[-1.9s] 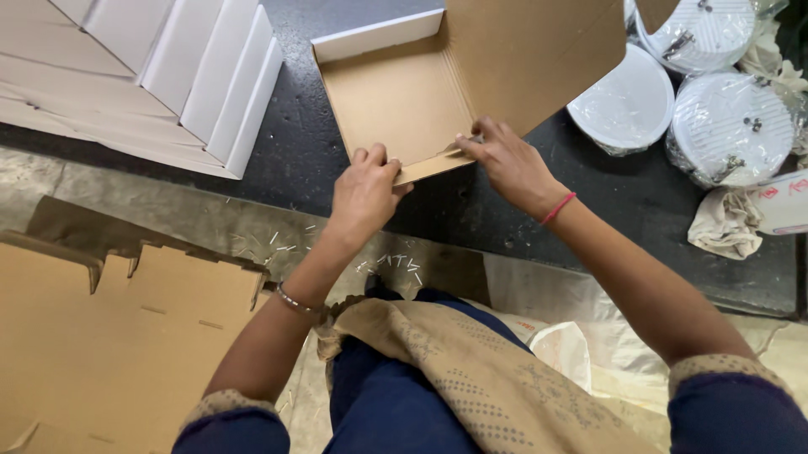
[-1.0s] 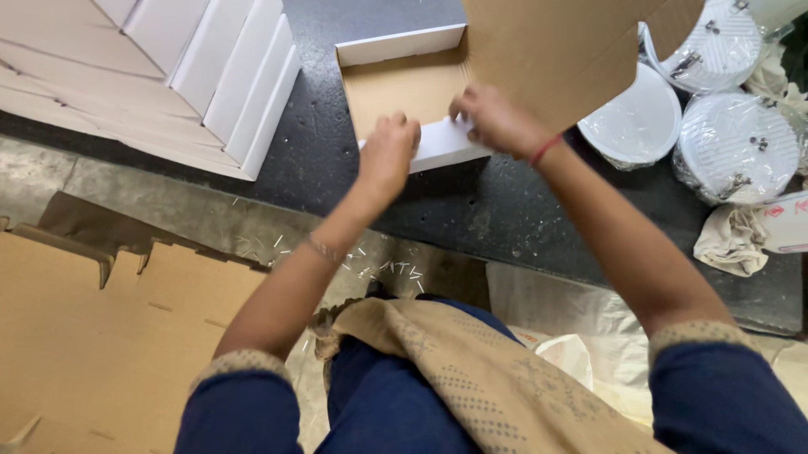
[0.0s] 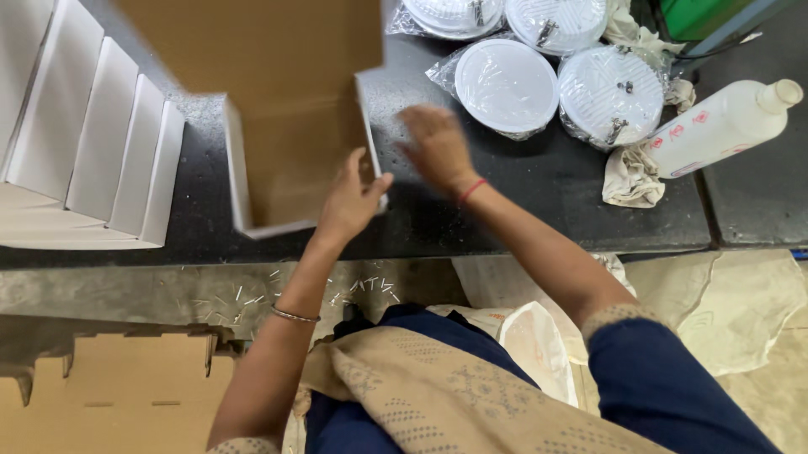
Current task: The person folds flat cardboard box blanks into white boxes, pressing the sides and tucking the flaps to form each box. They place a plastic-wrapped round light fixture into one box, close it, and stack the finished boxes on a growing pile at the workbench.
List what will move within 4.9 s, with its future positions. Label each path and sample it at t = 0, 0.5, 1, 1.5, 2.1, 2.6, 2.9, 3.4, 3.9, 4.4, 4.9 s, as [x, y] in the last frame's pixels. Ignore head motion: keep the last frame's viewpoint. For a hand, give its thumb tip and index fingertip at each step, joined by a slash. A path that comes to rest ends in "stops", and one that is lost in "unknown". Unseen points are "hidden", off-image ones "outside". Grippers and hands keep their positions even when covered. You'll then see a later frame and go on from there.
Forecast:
white cardboard box: [300, 145] [325, 157] [362, 135] [364, 133] [362, 160] [368, 167] [364, 144] [349, 68] [354, 58] [354, 58] [342, 67]
plastic-wrapped round light fixture: [506, 86] [531, 75] [382, 159] [361, 175] [361, 175] hidden hidden hidden hidden hidden hidden
left hand: [386, 178]/[361, 155] [364, 222]/[385, 201] [363, 217]/[364, 201] [260, 14]/outside [261, 157]/[267, 95] [330, 252]/[311, 198] [303, 186]/[268, 136] [246, 7]/outside outside outside [263, 31]/[252, 23]
right hand: [401, 147]/[403, 111] [570, 44]/[562, 55] [448, 138]/[443, 126] outside [467, 135]/[449, 111] [441, 236]/[427, 175] [458, 175]/[451, 125] [462, 11]/[458, 1] outside [458, 22]/outside [431, 74]/[460, 74]

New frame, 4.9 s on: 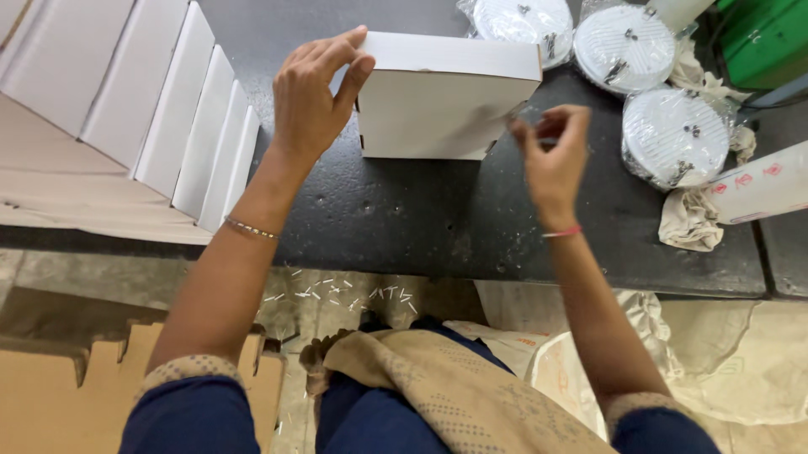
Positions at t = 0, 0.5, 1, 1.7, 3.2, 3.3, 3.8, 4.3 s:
white cardboard box: [439, 96] [446, 95] [453, 113] [396, 125] hidden hidden hidden hidden
white cardboard box: [82, 397] [82, 397] [82, 397] [82, 397] [82, 397] [82, 397] outside outside
left hand: [376, 59]/[361, 49] [370, 49]/[366, 31] [371, 97]/[368, 69] [362, 332]/[343, 321] outside outside outside outside
right hand: [519, 108]/[546, 110] [373, 174]/[375, 140] [429, 238]/[393, 241] [510, 142]/[477, 142] unknown

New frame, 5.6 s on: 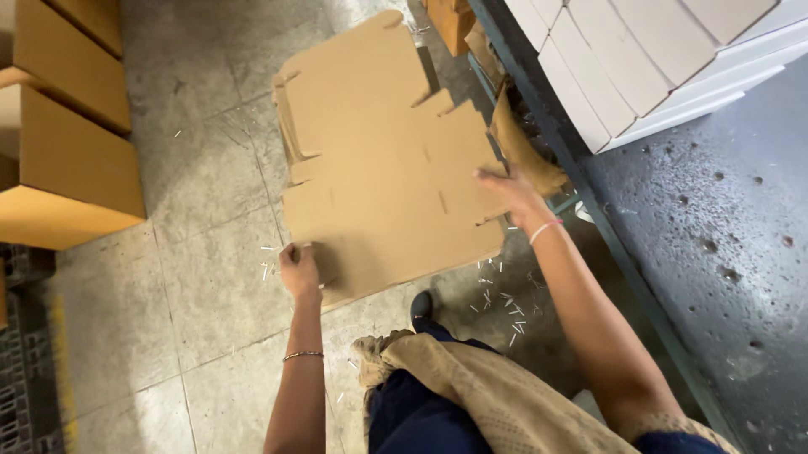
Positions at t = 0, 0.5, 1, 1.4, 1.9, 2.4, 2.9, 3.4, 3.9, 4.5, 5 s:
white cardboard box: [379, 170] [372, 217] [483, 228] [740, 317] [753, 308] [739, 298] [706, 285] [698, 288] [747, 310] [724, 307] [731, 302]
bunch of flat cardboard blanks: hidden hidden hidden hidden [756, 348] [746, 333] [756, 341] [758, 343] outside outside outside
large pile of cardboard blanks: [376, 174] [376, 174] [376, 174] [376, 174] [376, 174] [369, 164] [401, 192] stops
left hand: [307, 237]/[290, 235] [303, 255]/[317, 254] [370, 253]/[374, 251] [546, 275]/[540, 273] [484, 261]/[472, 213] [388, 269]/[393, 238] [455, 249]/[451, 222] [602, 246]/[591, 219] [584, 261]/[585, 253] [689, 371]/[714, 315] [736, 218]/[704, 219]
right hand: [476, 173]/[489, 165] [580, 318]/[586, 279] [679, 407]/[685, 379] outside outside outside outside outside outside [685, 346]/[739, 340] outside

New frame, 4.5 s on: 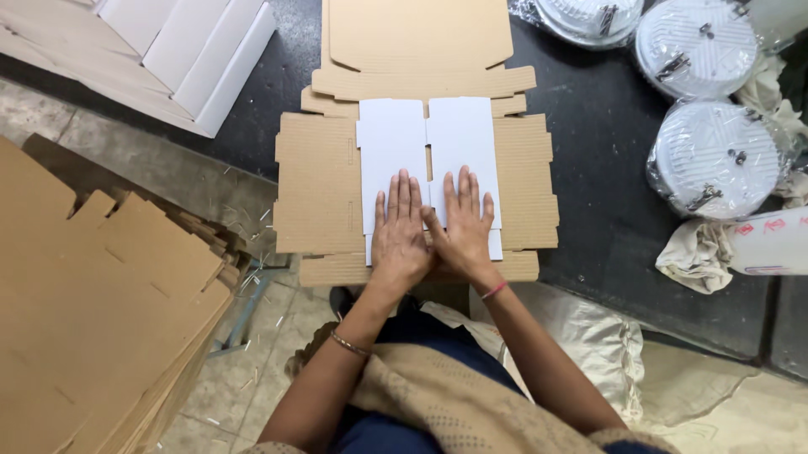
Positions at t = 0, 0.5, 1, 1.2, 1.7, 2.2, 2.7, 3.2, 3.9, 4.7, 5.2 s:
white cardboard box: [427, 158] [431, 148] [425, 154] [425, 157] [423, 168] [423, 171] [420, 151] [425, 151] [443, 154] [439, 171] [457, 131]
left hand: [436, 226]/[411, 176] [362, 93]/[360, 106] [393, 126]/[387, 110] [363, 66]/[367, 80] [254, 190]/[276, 190] [378, 277]/[391, 246] [268, 173]/[271, 152] [325, 39]/[372, 63] [370, 126]/[348, 66] [374, 118]/[355, 96] [374, 133]/[331, 106]
right hand: [421, 211]/[450, 173] [494, 89]/[497, 110] [450, 130]/[464, 108] [487, 83]/[474, 102] [579, 208]/[552, 212] [432, 297]/[441, 270] [442, 235]/[430, 228] [439, 229]/[428, 222] [392, 241]/[372, 224] [407, 248]/[410, 241] [405, 215]/[405, 191]

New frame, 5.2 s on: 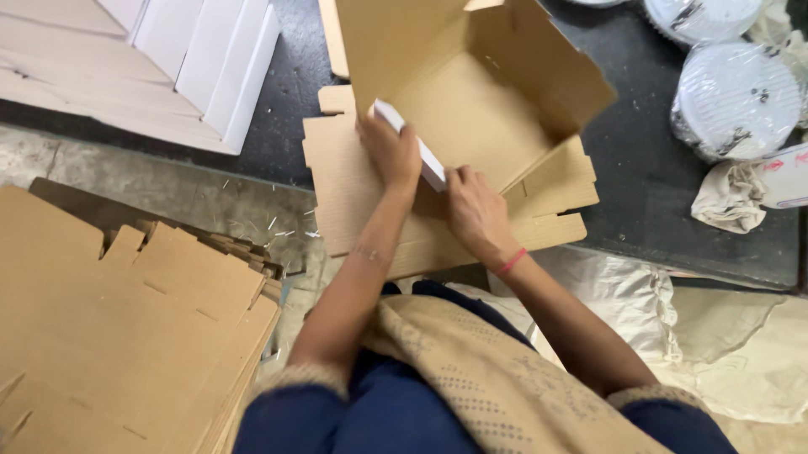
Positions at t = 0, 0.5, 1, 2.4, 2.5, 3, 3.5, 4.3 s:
white cardboard box: [486, 107] [480, 98] [456, 132] [426, 136] [424, 135] [415, 131] [416, 137] [420, 131]
left hand: [404, 121]/[361, 100] [465, 179]/[450, 157] [385, 119]/[377, 92] [467, 225]/[461, 222] [466, 214]/[457, 215] [463, 201]/[461, 188] [461, 197]/[445, 204] [416, 211]/[422, 207]
right hand: [452, 199]/[448, 174] [475, 182]/[493, 171] [477, 210]/[464, 188] [535, 156]/[506, 161] [537, 149]/[507, 158] [512, 159]/[480, 142] [466, 203]/[483, 173] [684, 157]/[709, 126]

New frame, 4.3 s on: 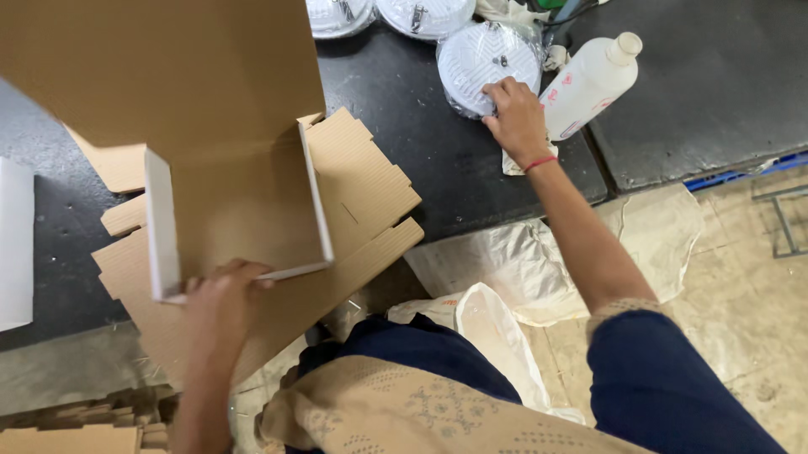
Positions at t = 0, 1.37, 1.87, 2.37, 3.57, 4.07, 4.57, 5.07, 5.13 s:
white cardboard box: [237, 202] [252, 146] [243, 173] [249, 219] [179, 124] [173, 119] [164, 114] [164, 106] [161, 108]
plastic-wrapped round light fixture: [489, 68] [261, 200] [261, 200] hidden hidden hidden hidden hidden hidden
right hand: [484, 123]/[486, 93] [241, 32]/outside [297, 164]/[272, 113] [338, 245]/[315, 200] [282, 11]/[289, 19] [282, 21]/outside [263, 27]/[247, 1] [269, 50]/[259, 25] [274, 70]/[269, 50]

